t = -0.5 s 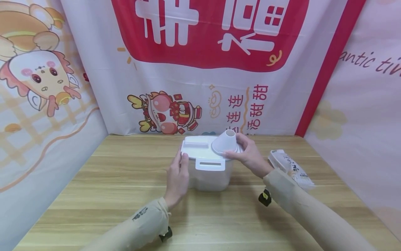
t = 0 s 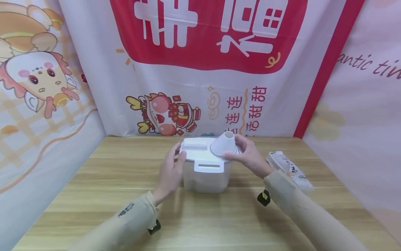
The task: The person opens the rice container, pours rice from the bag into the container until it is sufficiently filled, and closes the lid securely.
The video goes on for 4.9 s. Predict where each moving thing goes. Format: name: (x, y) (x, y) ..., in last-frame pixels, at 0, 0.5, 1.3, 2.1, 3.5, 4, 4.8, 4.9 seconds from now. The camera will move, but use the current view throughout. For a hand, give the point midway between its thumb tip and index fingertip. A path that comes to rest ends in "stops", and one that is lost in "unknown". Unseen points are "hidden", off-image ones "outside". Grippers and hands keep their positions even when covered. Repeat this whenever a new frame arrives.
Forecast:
left hand: (181, 145) (192, 140) (202, 142) stops
right hand: (221, 147) (224, 145) (235, 152) (234, 157) stops

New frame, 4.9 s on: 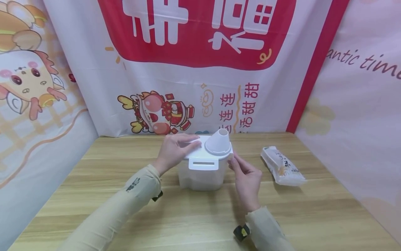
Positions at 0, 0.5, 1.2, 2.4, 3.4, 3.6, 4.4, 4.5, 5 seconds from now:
left hand: (196, 140) (197, 140) (197, 140) (197, 140) (197, 140) (196, 139) (183, 133) (179, 133) (178, 136)

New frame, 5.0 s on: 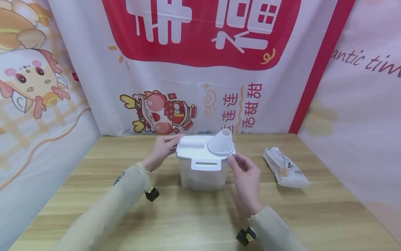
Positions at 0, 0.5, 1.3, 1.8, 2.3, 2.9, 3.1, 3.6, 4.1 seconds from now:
left hand: (181, 136) (179, 137) (175, 145) (178, 152) (185, 156) (189, 157) (188, 158) (169, 145) (176, 144)
right hand: (228, 154) (225, 148) (222, 138) (217, 134) (212, 130) (213, 129) (214, 130) (219, 137) (213, 150)

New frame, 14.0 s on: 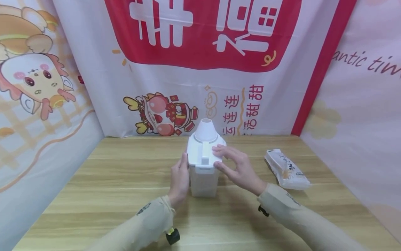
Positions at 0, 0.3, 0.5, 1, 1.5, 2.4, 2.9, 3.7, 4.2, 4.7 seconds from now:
left hand: (184, 150) (183, 148) (187, 147) (196, 156) stops
right hand: (211, 159) (211, 159) (212, 158) (213, 159) (212, 158) (216, 154) (220, 149) stops

